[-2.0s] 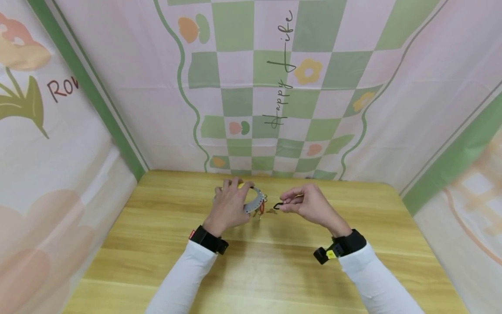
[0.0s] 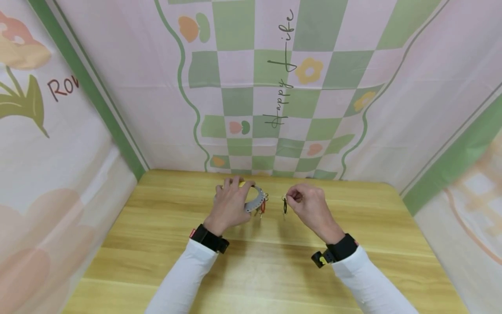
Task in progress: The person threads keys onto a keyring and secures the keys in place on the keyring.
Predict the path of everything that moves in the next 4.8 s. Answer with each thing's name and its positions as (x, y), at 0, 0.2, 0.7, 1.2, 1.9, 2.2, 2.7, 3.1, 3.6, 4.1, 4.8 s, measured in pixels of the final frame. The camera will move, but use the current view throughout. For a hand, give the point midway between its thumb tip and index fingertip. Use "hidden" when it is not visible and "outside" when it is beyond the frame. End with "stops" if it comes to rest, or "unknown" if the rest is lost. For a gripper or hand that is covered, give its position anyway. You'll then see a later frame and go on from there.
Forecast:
key with black tag: (285, 207) (278, 211) (269, 214) (268, 217) (270, 218) (268, 217) (267, 212) stops
right hand: (298, 197) (292, 202) (281, 205) (280, 205) (280, 206) (279, 205) (281, 200) stops

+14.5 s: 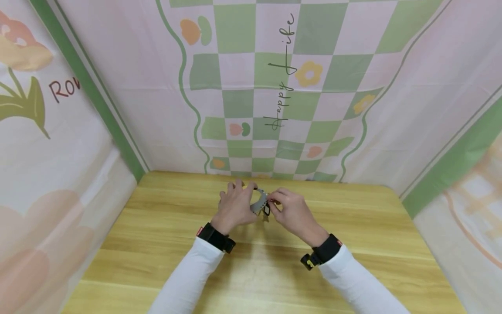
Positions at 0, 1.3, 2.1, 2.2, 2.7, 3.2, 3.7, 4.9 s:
grey ring-shaped key holder with yellow grip and tagged keys: (253, 199) (266, 206) (265, 190) (265, 186) (265, 180) (264, 205) (261, 214) (260, 207)
key with black tag: (267, 210) (276, 229) (257, 224) (257, 219) (257, 212) (254, 239) (249, 245) (250, 234)
left hand: (266, 201) (269, 203) (264, 190) (265, 188) (263, 183) (263, 204) stops
right hand: (278, 201) (282, 178) (287, 185) (288, 182) (288, 180) (285, 204) (281, 210) (280, 205)

